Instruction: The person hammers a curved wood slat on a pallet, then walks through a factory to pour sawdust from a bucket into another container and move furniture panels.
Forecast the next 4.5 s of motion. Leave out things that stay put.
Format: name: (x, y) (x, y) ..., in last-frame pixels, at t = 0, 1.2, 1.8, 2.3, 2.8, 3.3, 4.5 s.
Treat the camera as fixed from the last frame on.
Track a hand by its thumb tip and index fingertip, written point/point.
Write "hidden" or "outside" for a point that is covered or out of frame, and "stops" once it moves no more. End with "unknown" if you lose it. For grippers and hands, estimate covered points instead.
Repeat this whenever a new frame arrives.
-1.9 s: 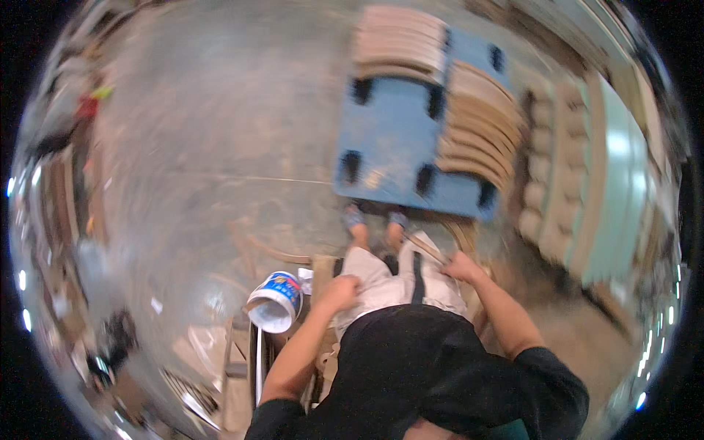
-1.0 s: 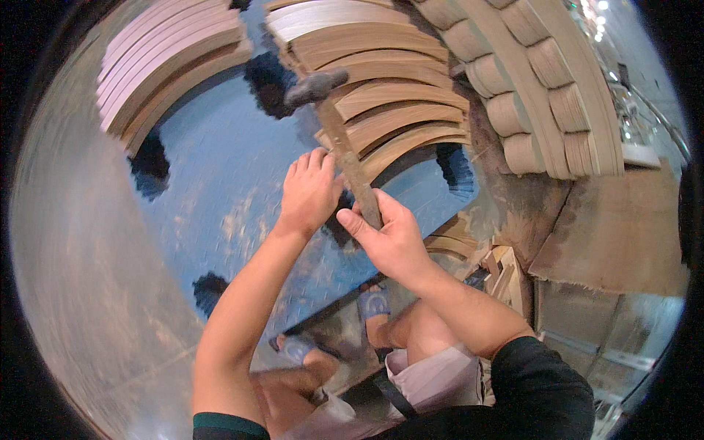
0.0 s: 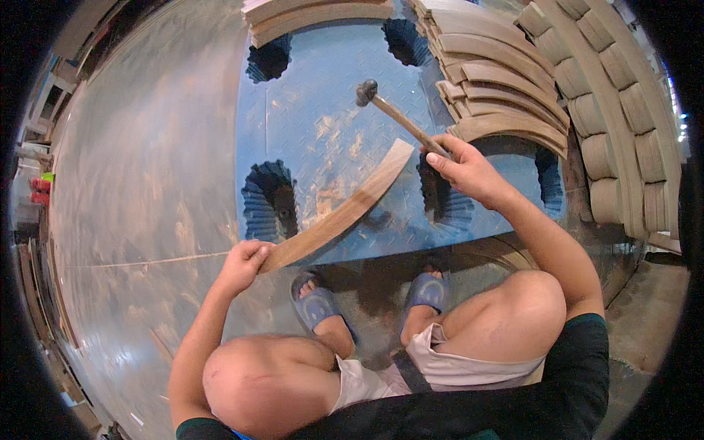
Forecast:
wooden-handled hammer: (403, 121) (403, 200) (387, 257) (386, 252) (387, 252) (386, 252) (379, 261)
curved wood slat: (348, 213) (321, 247) (323, 246) (353, 229) (309, 206) (300, 215) (316, 200)
left hand: (269, 249)/(274, 247) (270, 277)/(255, 241) (253, 253)/(250, 241) (292, 277)/(282, 248) (272, 243)/(285, 243) (263, 241)/(288, 245) (260, 261)/(246, 243)
right hand: (430, 156)/(425, 155) (423, 230)/(424, 227) (419, 266)/(425, 258) (416, 263)/(424, 254) (415, 262)/(423, 254) (416, 262)/(428, 253) (398, 270)/(407, 261)

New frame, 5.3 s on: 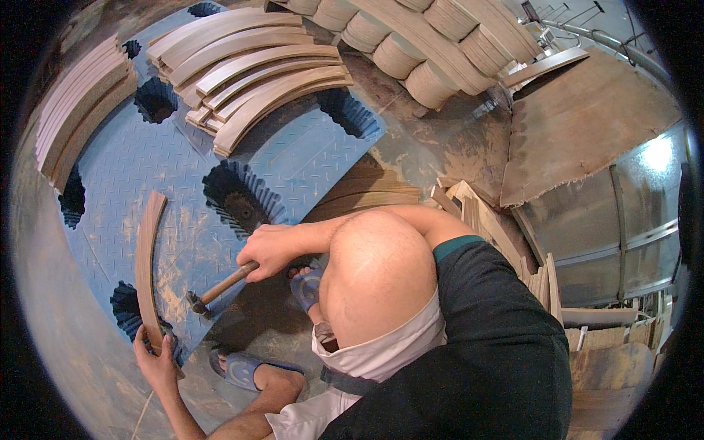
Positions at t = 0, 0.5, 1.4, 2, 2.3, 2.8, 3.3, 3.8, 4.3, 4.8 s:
wooden-handled hammer: (222, 286) (220, 286) (174, 267) (180, 262) (192, 222) (215, 227) hidden hidden hidden hidden
curved wood slat: (145, 269) (143, 277) (89, 109) (104, 68) (104, 68) (104, 68) (104, 68) hidden hidden hidden
left hand: (163, 339)/(141, 326) (163, 337)/(145, 329) (73, 155)/(70, 138) (87, 141)/(87, 126) (116, 358)/(106, 330) (136, 297)/(139, 272) (439, 49)/(420, 55) (550, 49)/(538, 52) (559, 47)/(551, 49) (556, 54)/(548, 48)
right hand: (253, 281)/(257, 267) (252, 279)/(255, 264) (215, 250)/(196, 244) (223, 262)/(201, 253) (206, 254)/(194, 237) (559, 269)/(549, 270) (596, 176)/(585, 180) (585, 113)/(579, 117) (564, 130)/(560, 135) (551, 108)/(548, 110)

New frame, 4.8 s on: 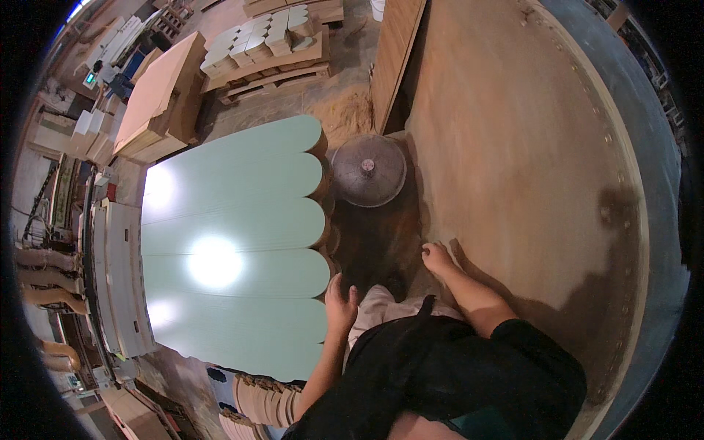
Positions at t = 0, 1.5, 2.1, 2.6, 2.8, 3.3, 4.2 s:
left hand: (353, 288)/(340, 274) (336, 93)/(332, 89) (225, 98)/(217, 99) (253, 81)/(246, 86) (236, 81)/(232, 87) (266, 42)/(264, 45) (290, 41)/(294, 43)
right hand: (424, 253)/(425, 246) (390, 95)/(391, 90) (358, 24)/(360, 26) (370, 52)/(373, 56) (353, 46)/(355, 49) (349, 35)/(354, 38) (250, 120)/(248, 121)

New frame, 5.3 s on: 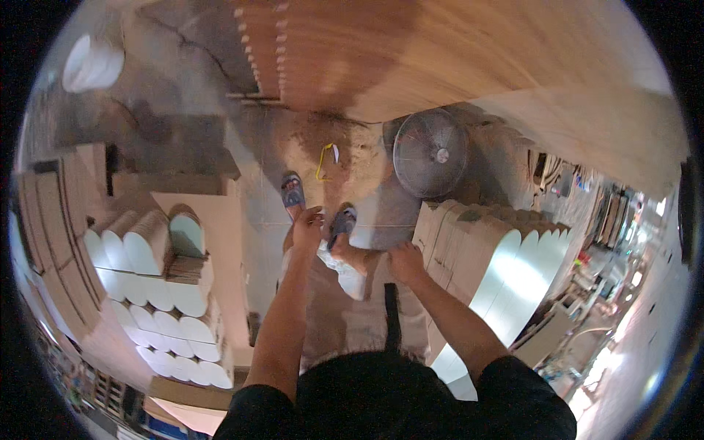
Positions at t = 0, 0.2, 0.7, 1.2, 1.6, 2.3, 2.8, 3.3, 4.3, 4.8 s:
metal cage floor fan: (431, 153) (431, 153) (431, 153) (431, 153) (426, 151) (428, 150) (435, 148) (447, 145) (449, 140) (455, 137)
left hand: (318, 218)/(320, 209) (328, 203)/(330, 198) (382, 146)/(383, 146) (390, 144)/(396, 147) (392, 148)/(398, 148) (402, 147)/(402, 149) (418, 138)/(415, 138) (427, 138)/(423, 137) (422, 127)/(417, 126) (430, 125)/(423, 121)
right hand: (390, 259)/(392, 254) (369, 209)/(372, 203) (358, 243)/(366, 245) (368, 242)/(373, 244) (372, 246)/(376, 247) (367, 252)/(369, 252) (364, 258)/(365, 257) (395, 259)/(393, 256) (390, 258)/(389, 254) (388, 258)/(387, 255)

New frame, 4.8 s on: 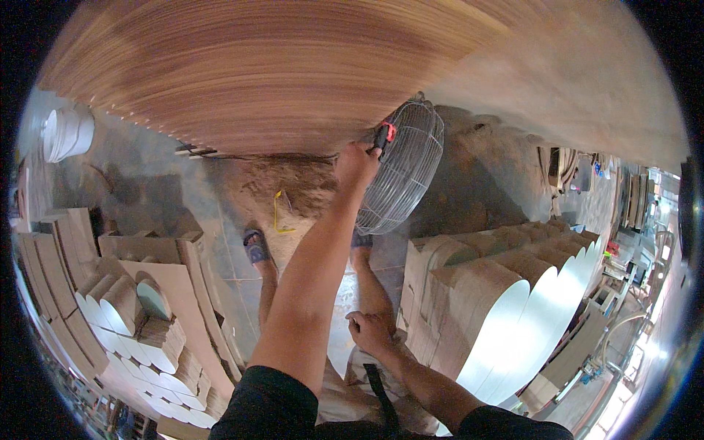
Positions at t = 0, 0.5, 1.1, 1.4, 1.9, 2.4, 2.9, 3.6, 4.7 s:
metal cage floor fan: (399, 165) (397, 159) (396, 157) (389, 157) (400, 157) (397, 155) (407, 152) (407, 149) (399, 151)
left hand: (377, 150)/(369, 147) (371, 143)/(357, 144) (367, 140)/(357, 137) (363, 140)/(355, 134) (355, 136)/(349, 135) (348, 125)/(341, 123) (362, 121)/(358, 119) (370, 125)/(362, 129) (367, 128)/(354, 127)
right hand: (352, 322)/(350, 319) (352, 322)/(350, 318) (351, 322)/(350, 318) (350, 322)/(349, 315) (428, 314)/(430, 302) (501, 301)/(520, 295) (502, 306)/(520, 300) (509, 302)/(525, 297) (511, 301)/(527, 294)

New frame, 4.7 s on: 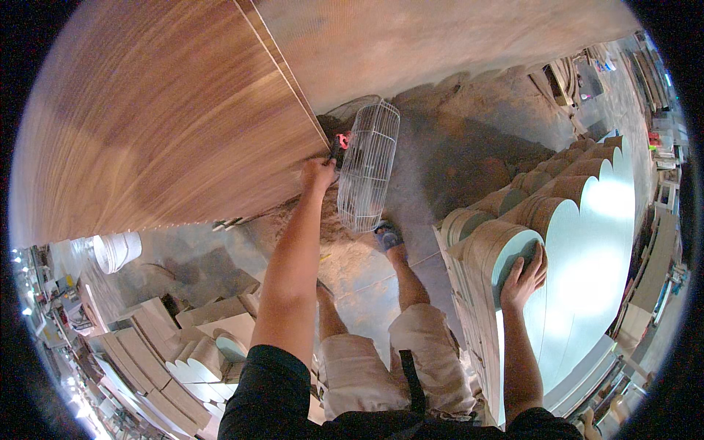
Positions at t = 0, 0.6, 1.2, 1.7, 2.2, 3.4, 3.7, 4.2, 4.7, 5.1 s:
metal cage floor fan: (367, 165) (377, 166) (388, 166) (375, 162) (369, 159) stops
left hand: (336, 159)/(328, 162) (351, 154)/(343, 158) (360, 153)/(352, 153) (341, 152)/(342, 140) (335, 152)/(333, 130) (318, 319)/(317, 312) (325, 314)/(323, 309) (324, 318)/(323, 316) (333, 316)/(332, 311) (317, 324)/(317, 320)
right hand: (522, 258)/(540, 244) (521, 259)/(540, 246) (520, 259)/(539, 245) (520, 259)/(538, 245) (520, 260)/(539, 246) (521, 260)/(539, 246) (521, 260)/(540, 246) (524, 260)/(541, 246) (537, 252)/(554, 241) (541, 232)/(557, 225)

